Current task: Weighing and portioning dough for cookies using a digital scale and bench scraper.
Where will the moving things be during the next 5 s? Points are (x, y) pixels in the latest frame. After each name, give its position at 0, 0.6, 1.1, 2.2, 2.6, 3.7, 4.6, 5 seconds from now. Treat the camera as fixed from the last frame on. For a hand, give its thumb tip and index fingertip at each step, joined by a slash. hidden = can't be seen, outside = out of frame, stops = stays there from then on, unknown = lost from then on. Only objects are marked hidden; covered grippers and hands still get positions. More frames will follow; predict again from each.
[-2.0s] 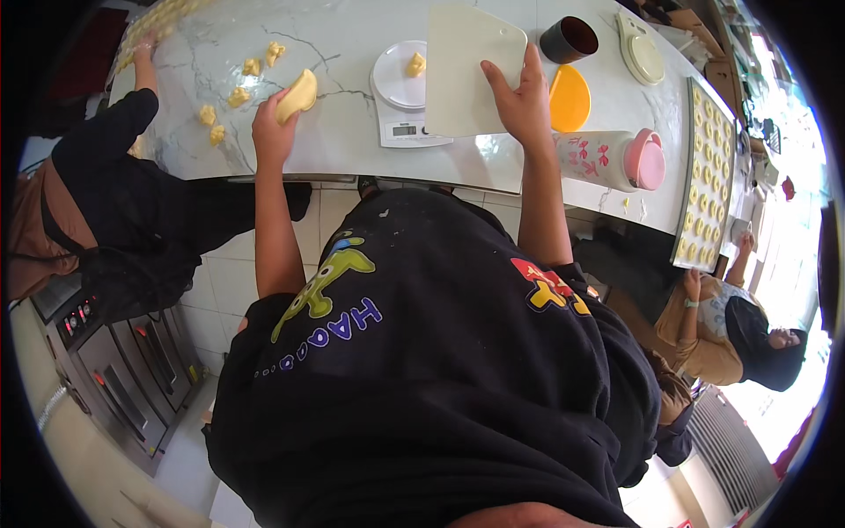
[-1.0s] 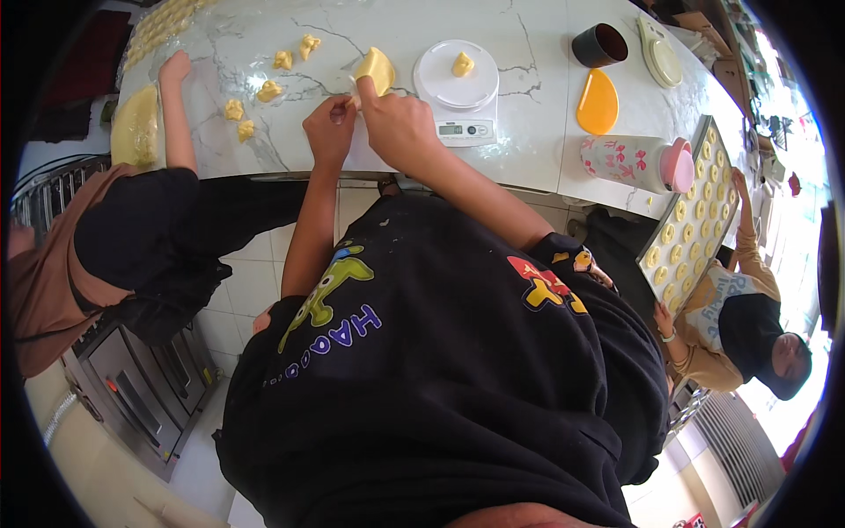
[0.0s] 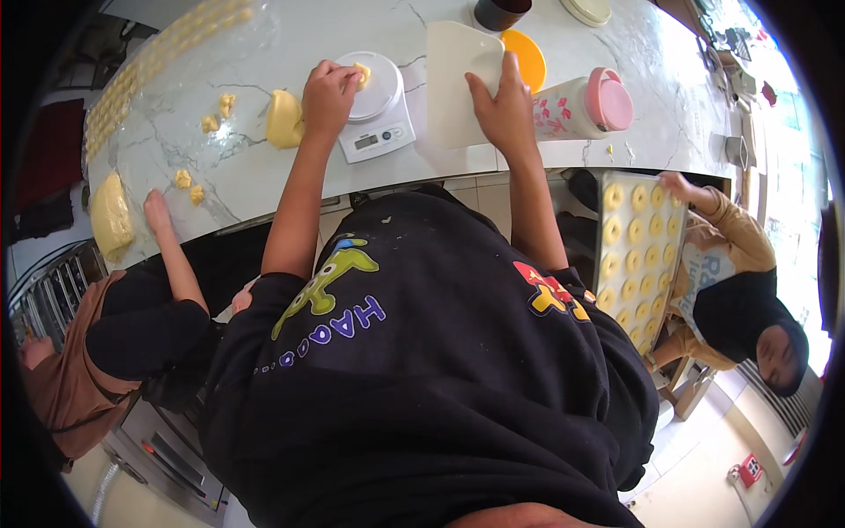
white plastic bench scraper: (462, 82) (445, 69) (449, 72) (262, 166) (408, 67) (710, 111) (717, 130) (731, 142)
left hand: (358, 72)/(356, 69) (291, 94)/(271, 80) (285, 89)/(278, 72) (260, 164)/(256, 159) (309, 82)/(306, 73) (278, 83)/(244, 76) (236, 65)/(226, 68) (280, 9)/outside
right hand: (469, 73)/(494, 61) (451, 57)/(470, 36) (457, 64)/(477, 48) (270, 165)/(261, 145) (411, 63)/(440, 46) (724, 143)/(752, 162) (725, 151)/(748, 169) (736, 162)/(757, 182)

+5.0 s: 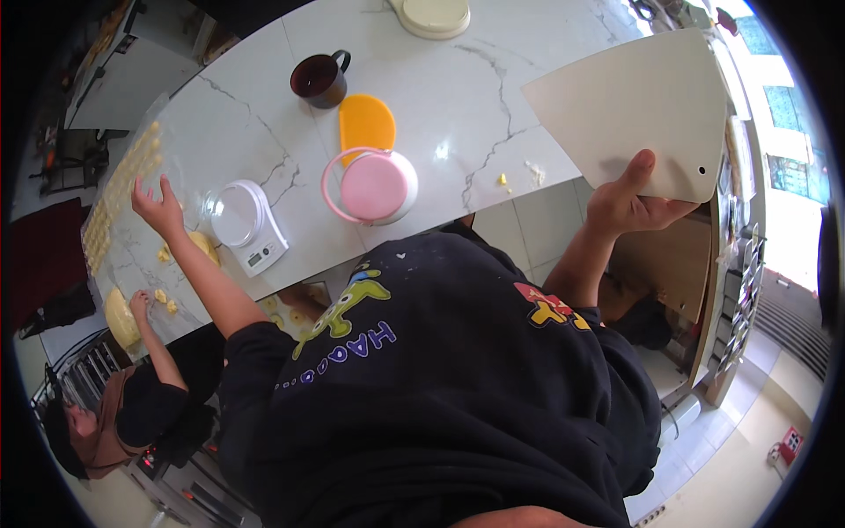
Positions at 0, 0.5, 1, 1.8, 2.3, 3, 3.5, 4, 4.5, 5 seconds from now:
white plastic bench scraper: (634, 116) (663, 86) (651, 76) (664, 74) (659, 66) (642, 68) (612, 80) (609, 73) (639, 97) (475, 205)
left hand: (162, 171)/(138, 171) (210, 197)/(181, 194) (222, 205)/(198, 195) (252, 228)/(231, 221) (258, 245)/(237, 240) unknown
right hand: (647, 149)/(699, 163) (679, 106)/(700, 110) (663, 99)/(681, 95) (680, 89)/(695, 87) (674, 79)/(690, 76) (659, 82)/(678, 80) (631, 94)/(659, 93) (630, 87)/(658, 81) (657, 110)/(683, 109) (497, 253)/(578, 197)

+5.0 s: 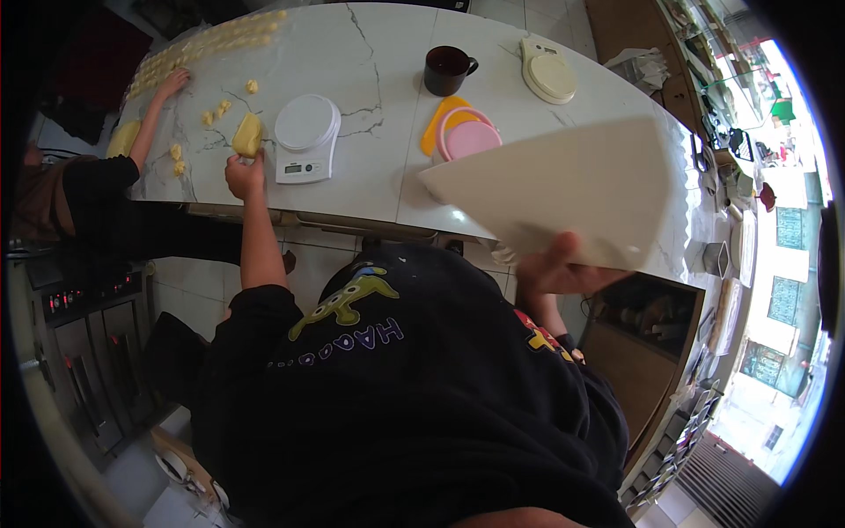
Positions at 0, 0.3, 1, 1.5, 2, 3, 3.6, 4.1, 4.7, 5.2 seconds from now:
white plastic bench scraper: (561, 191) (296, 161) hidden hidden (298, 143) (389, 141) (381, 128) (330, 113) (218, 159) (219, 180)
large yellow dough chunk: (247, 135) (250, 134) (257, 136) (252, 140) (249, 140) (249, 140) (252, 143) (250, 151) stops
small yellow dough portion: hidden hidden hidden hidden (231, 134) (298, 119) stops
left hand: (262, 146)/(240, 154) (251, 145)/(240, 150) (245, 172)/(240, 175) (233, 169)/(232, 169) (223, 138)/(231, 133) (268, 129)/(274, 112) (250, 143)/(235, 133) (239, 157)/(236, 150) (234, 176)/(231, 172) (208, 171)/(204, 165)
right hand: (563, 229)/(628, 223) (309, 167)/(321, 137) (221, 171)/(220, 150) (215, 174)/(216, 154) (305, 135)/(327, 109) (399, 141)/(417, 124) (388, 132)/(405, 114) (338, 105)/(354, 91) (224, 188)/(222, 157) (226, 182)/(226, 152)

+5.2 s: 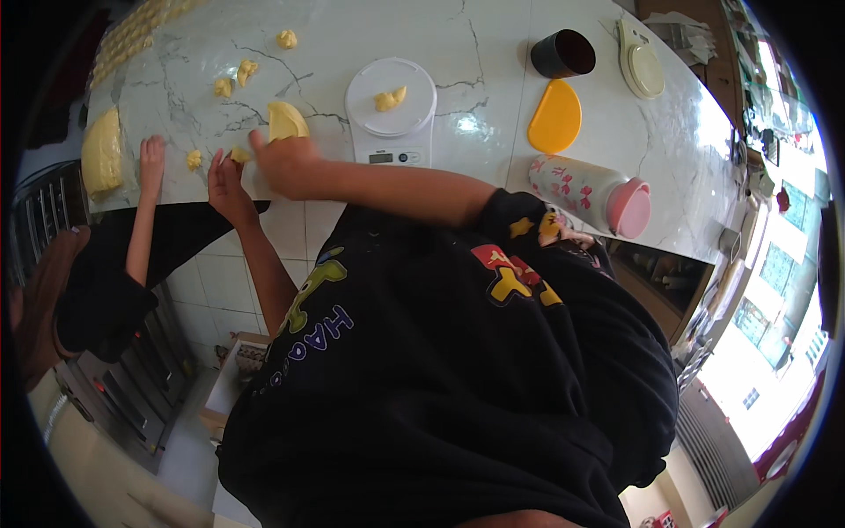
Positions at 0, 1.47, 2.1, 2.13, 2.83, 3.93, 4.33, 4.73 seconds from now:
white plastic bench scraper: (261, 172) (486, 114) (467, 108) (469, 109) (406, 126) (489, 118) (472, 122) (477, 135)
left hand: (235, 156)/(225, 149) (283, 127)/(263, 105) (389, 97)/(389, 71) (392, 94)/(391, 70) (383, 87)/(385, 79) (286, 122)/(278, 103) (297, 144)/(286, 122) (380, 112)/(379, 82)
right hand: (272, 172)/(261, 133) (509, 115)/(531, 97) (486, 109)/(511, 85) (487, 112)/(513, 87) (421, 116)/(443, 89) (511, 110)/(530, 98) (499, 114)/(517, 99) (501, 128)/(519, 114)

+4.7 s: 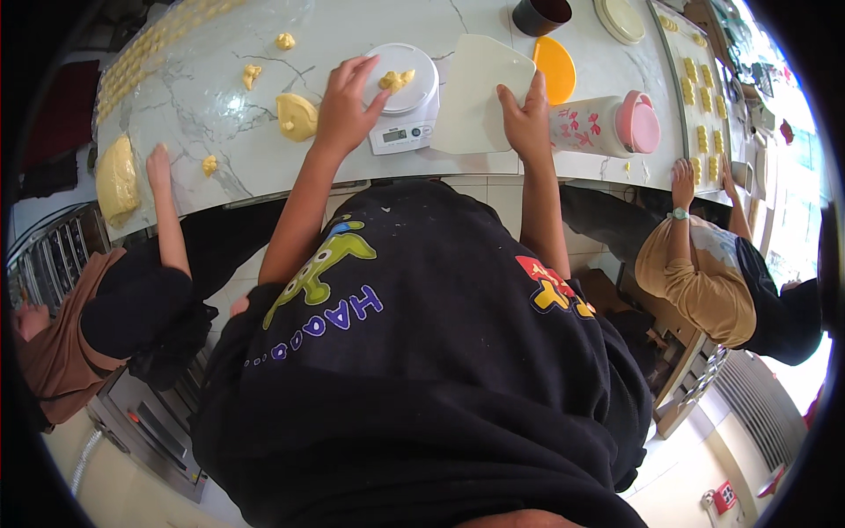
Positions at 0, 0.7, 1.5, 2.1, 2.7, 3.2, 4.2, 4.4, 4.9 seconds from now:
white plastic bench scraper: (481, 95) (467, 106) (431, 62) (491, 83) (496, 92) (502, 99) hidden hidden (393, 93)
small yellow dough portion: (396, 81) (402, 77) (389, 84) (390, 83) (390, 83) (239, 81) (219, 112) stops
left hand: (385, 87)/(380, 60) (401, 73)/(392, 64) (383, 67)/(377, 48) (290, 124)/(281, 110) (351, 93)/(347, 72) (245, 72)/(241, 67) (289, 140)/(282, 132) (287, 145)/(281, 140) (278, 105)/(267, 90)
right hand: (501, 84)/(516, 70) (483, 93)/(503, 72) (446, 48)/(468, 29) (513, 70)/(530, 60) (518, 79)/(534, 66) (522, 88)/(536, 69) (289, 146)/(280, 126) (276, 154)/(267, 134) (401, 69)/(419, 42)

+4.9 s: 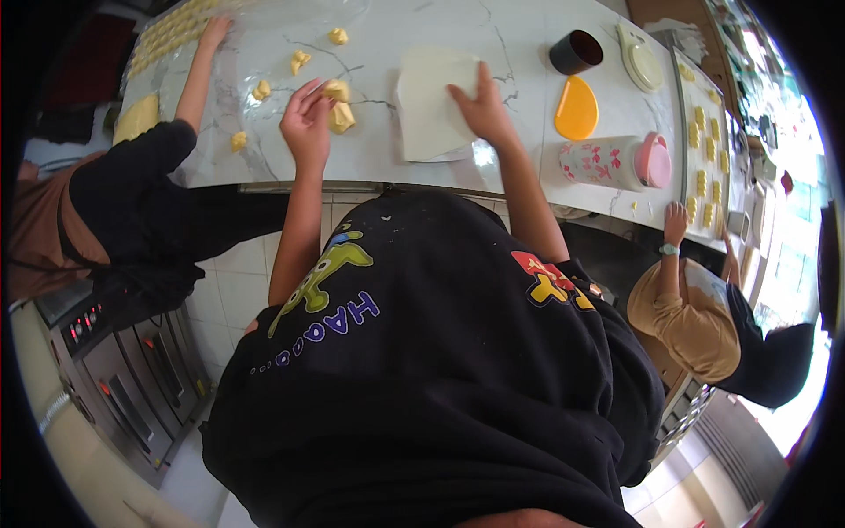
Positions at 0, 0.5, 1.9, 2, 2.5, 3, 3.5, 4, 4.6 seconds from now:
white plastic bench scraper: (436, 106) (513, 132) (518, 113) (483, 115) (313, 131) (410, 119) (524, 131) (521, 118) (509, 125)
large yellow dough chunk: (342, 117) (342, 117) (360, 112) (354, 113) (356, 121) (367, 118) stops
small yellow dough portion: (337, 90) (439, 93) stops
left hand: (326, 93)/(317, 76) (436, 89)/(440, 67) (360, 127)/(344, 90) (351, 130)/(330, 96) (326, 152)/(325, 146) (346, 97)/(335, 81) (435, 89)/(431, 74) (404, 88)/(399, 67) (442, 92)/(435, 78)
right hand: (448, 84)/(467, 63) (531, 123)/(554, 100) (528, 107)/(548, 82) (494, 109)/(513, 80) (332, 161)/(328, 132) (422, 113)/(443, 90) (541, 131)/(560, 119) (540, 113)/(557, 101) (525, 119)/(542, 101)

